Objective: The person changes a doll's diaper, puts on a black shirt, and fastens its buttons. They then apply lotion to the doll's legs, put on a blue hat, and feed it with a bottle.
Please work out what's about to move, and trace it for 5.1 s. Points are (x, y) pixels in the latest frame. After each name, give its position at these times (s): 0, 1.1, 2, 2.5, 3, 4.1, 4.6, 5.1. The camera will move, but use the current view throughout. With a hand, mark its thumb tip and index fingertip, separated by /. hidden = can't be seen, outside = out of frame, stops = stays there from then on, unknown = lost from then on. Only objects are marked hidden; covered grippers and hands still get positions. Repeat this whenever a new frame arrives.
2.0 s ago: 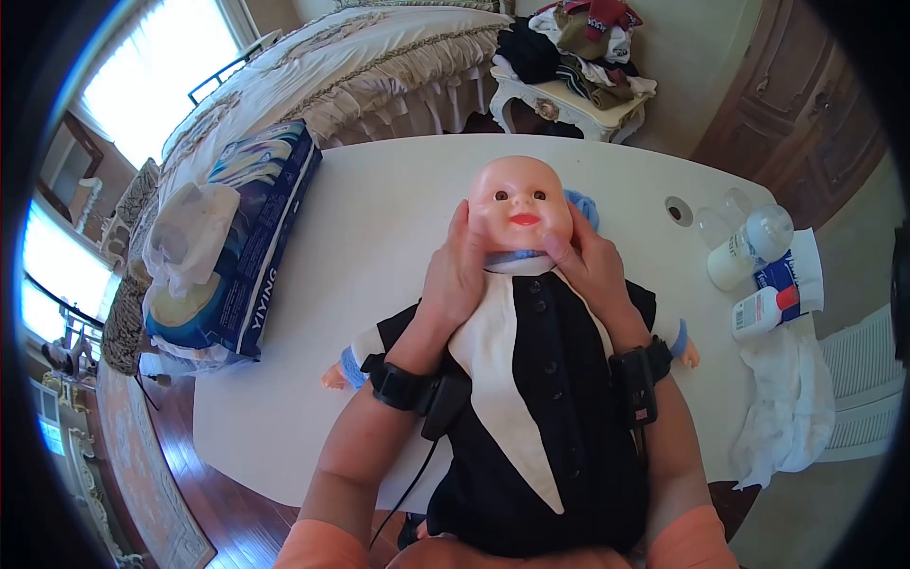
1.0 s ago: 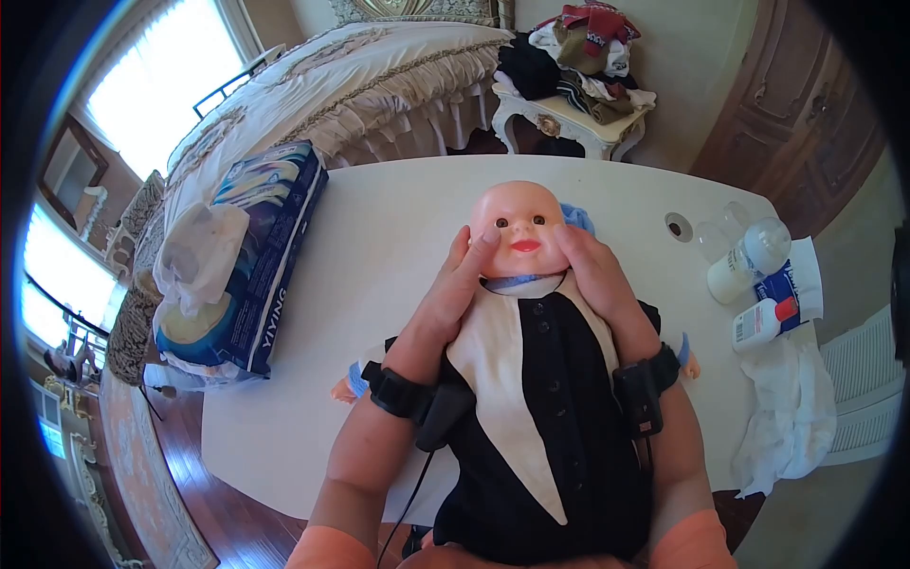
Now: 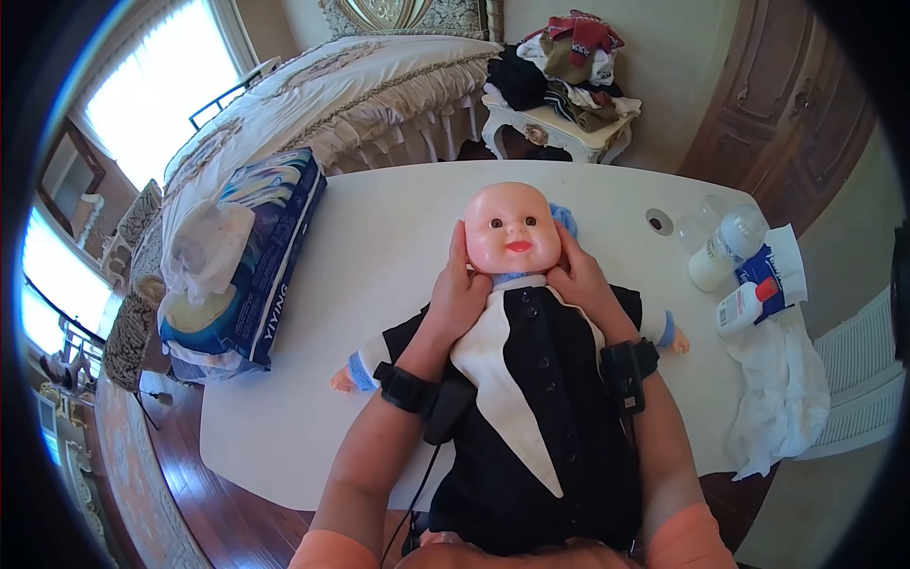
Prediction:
left hand: (480, 270)/(456, 225) (487, 270)/(467, 227) (486, 184)/(484, 187) (469, 202)/(477, 199) (489, 174)/(502, 189) (468, 236)/(467, 224) (511, 292)/(467, 222) (516, 292)/(462, 231)
right hand: (548, 268)/(554, 222) (557, 249)/(556, 229) (520, 181)/(522, 183) (554, 207)/(542, 194) (505, 173)/(507, 187) (560, 229)/(545, 213) (556, 251)/(553, 216) (521, 289)/(547, 232)

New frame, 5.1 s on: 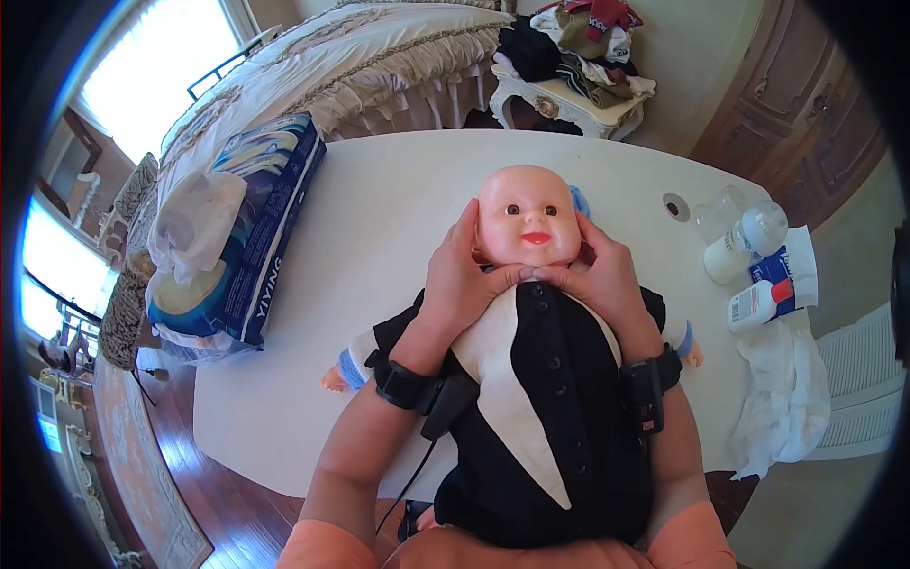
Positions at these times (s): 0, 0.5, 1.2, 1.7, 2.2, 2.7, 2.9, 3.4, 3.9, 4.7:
baby doll in black shirt: (537, 353) (537, 349) (536, 349) (534, 346) (532, 349) (532, 348) (531, 347) (532, 345) (531, 345) (534, 334)
left hand: (532, 273)/(473, 203) (514, 250)/(473, 204) (482, 219)/(471, 200) (460, 211)/(481, 228) (462, 214)/(480, 227) (460, 208)/(482, 230) (460, 209)/(478, 230) (462, 212)/(477, 226) (460, 216)/(474, 227) (471, 195)/(481, 199)
right hand: (537, 271)/(566, 210) (554, 247)/(568, 215) (574, 218)/(574, 219) (576, 211)/(549, 231) (585, 213)/(563, 223) (582, 210)/(563, 232) (587, 209)/(567, 231) (583, 212)/(557, 219) (580, 212)/(560, 230) (582, 207)/(565, 227)

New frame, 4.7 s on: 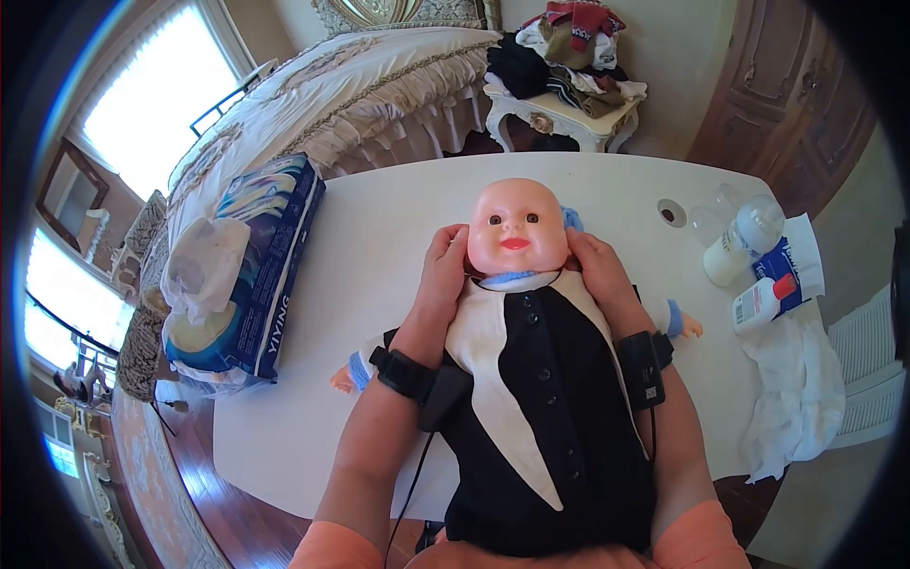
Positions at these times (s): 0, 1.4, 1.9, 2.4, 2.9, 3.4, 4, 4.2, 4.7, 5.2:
blue and white baby hat: (572, 219) (571, 206) (575, 233) (578, 243) (505, 175) (453, 177) (486, 168) (488, 167) stops
left hand: (461, 225)/(472, 228) (468, 229)/(482, 219) (454, 217)/(464, 239) (487, 218)/(496, 218) (449, 190)/(458, 194) (453, 189)/(460, 181) (459, 183)/(472, 171) (458, 183)/(471, 170) (451, 193)/(462, 184) (431, 221)/(433, 208)
right hand: (570, 226)/(555, 247) (562, 218)/(562, 205) (562, 203)/(559, 208) (557, 205)/(554, 195) (562, 201)/(554, 180) (558, 196)/(552, 178) (546, 183)/(522, 179) (541, 196)/(532, 189) (555, 202)/(546, 198) (565, 201)/(554, 195)

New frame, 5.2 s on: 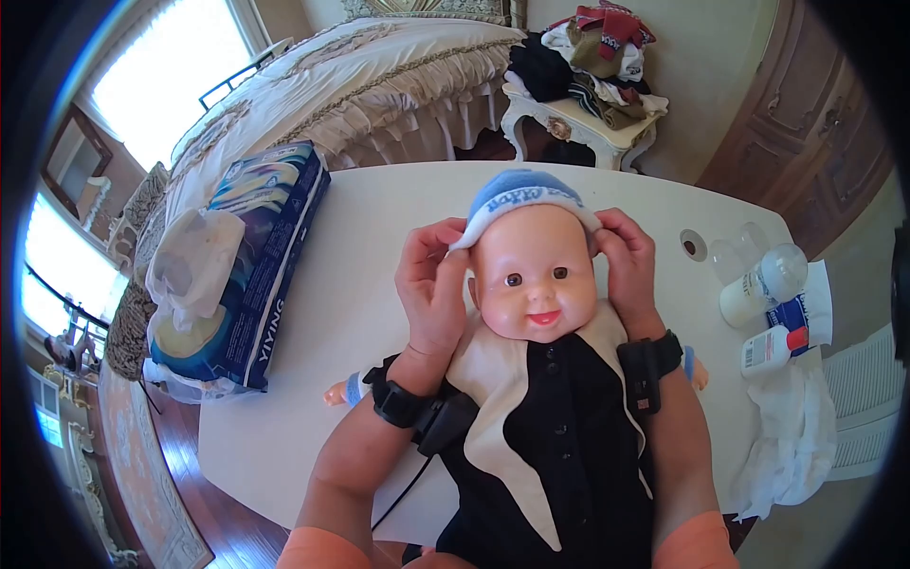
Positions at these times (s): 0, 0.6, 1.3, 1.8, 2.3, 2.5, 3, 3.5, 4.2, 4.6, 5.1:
blue and white baby hat: (528, 192) (526, 204) (519, 217) (518, 206) stops
left hand: (451, 243)/(455, 227) (469, 229)/(475, 229) (489, 233)/(485, 227) (472, 202)/(475, 202) (461, 240)/(463, 234) (472, 265)/(472, 245) (470, 286)/(464, 278) (477, 240)/(469, 228) (444, 221)/(448, 223) (468, 251)/(464, 243) (457, 244)/(461, 234)
right hand: (597, 231)/(586, 223) (583, 231)/(579, 220) (577, 220)/(573, 222) (567, 192)/(567, 197) (586, 220)/(574, 215) (589, 245)/(576, 229) (574, 236)/(570, 227) (588, 225)/(589, 209) (584, 213)/(579, 208) (584, 241)/(574, 228) (589, 218)/(574, 220)

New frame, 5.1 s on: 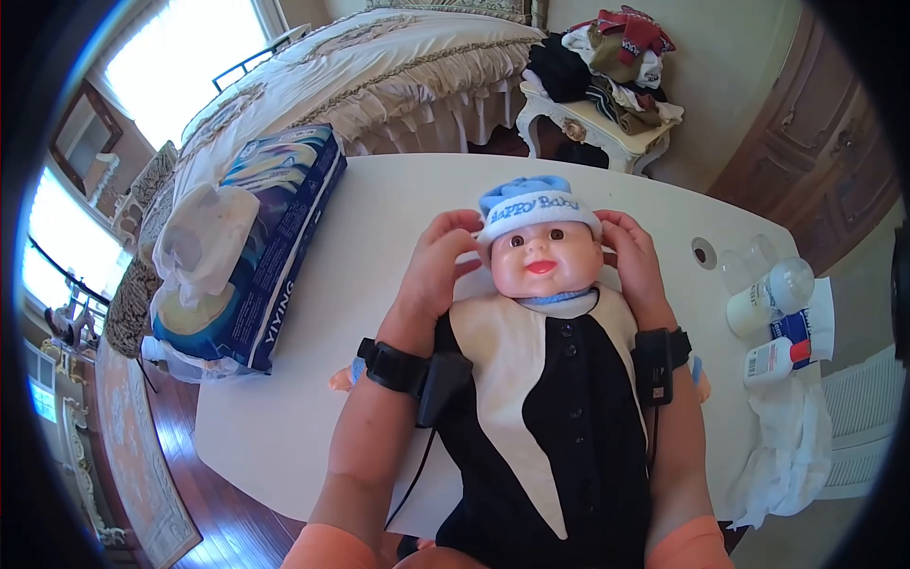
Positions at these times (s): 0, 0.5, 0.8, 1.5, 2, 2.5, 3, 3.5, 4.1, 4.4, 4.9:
baby doll in black shirt: (547, 376) (551, 377) (553, 381) (550, 385) (551, 387) (553, 388) (556, 390) (558, 392) (557, 388) stops
blue and white baby hat: (533, 203) (547, 204) (544, 210) (547, 209) (550, 210) (557, 213) (562, 219) (565, 218) (557, 218) stops
left hand: (477, 235)/(481, 225) (479, 219)/(509, 222) (480, 219)/(511, 219) (487, 221)/(510, 212) (490, 223)/(519, 212) (496, 226)/(522, 210) (502, 233)/(522, 207) unknown
right hand: (607, 218)/(592, 220) (609, 214)/(579, 218) (614, 215)/(577, 216) (614, 219)/(579, 212) (614, 214)/(575, 211) (622, 217)/(578, 218) (627, 221)/(586, 224) (629, 220)/(587, 221) (620, 220)/(584, 217) (620, 216)/(580, 218) (611, 219)/(577, 216)

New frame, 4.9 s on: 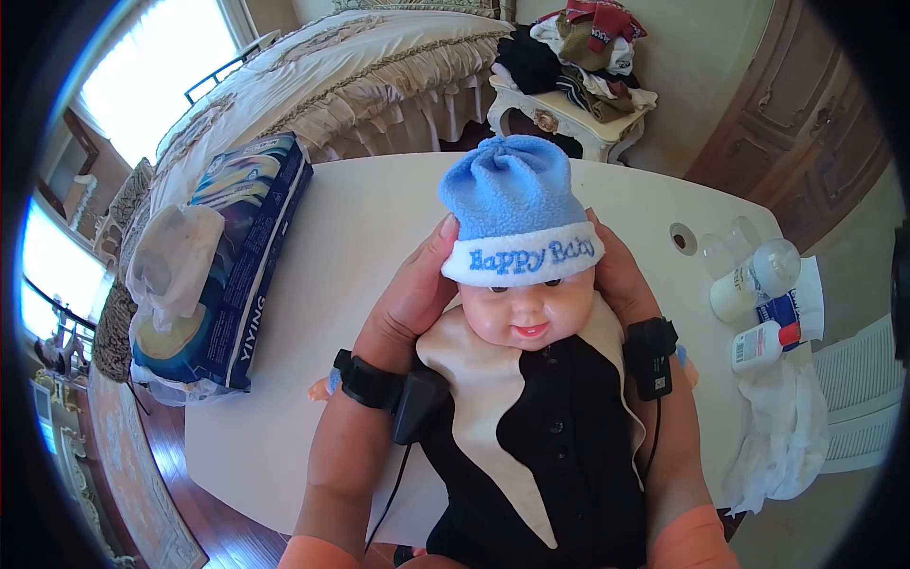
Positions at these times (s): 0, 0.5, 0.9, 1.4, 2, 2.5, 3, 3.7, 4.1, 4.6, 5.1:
left hand: (449, 216)/(490, 206) (447, 213)/(482, 222) (451, 207)/(476, 212) (451, 207)/(477, 249) (467, 208)/(486, 192) (465, 201)/(486, 195) (453, 207)/(472, 208) (450, 207)/(467, 217) (439, 214)/(438, 200) (491, 378)/(485, 374) (395, 394)/(399, 390)
right hand: (580, 212)/(545, 210) (569, 213)/(545, 223) (577, 200)/(545, 196) (571, 204)/(537, 215) (564, 209)/(541, 189) (564, 205)/(540, 193) (570, 202)/(545, 196) (577, 200)/(549, 201) (587, 199)/(564, 200) (610, 328)/(606, 307) (655, 352)/(672, 331)

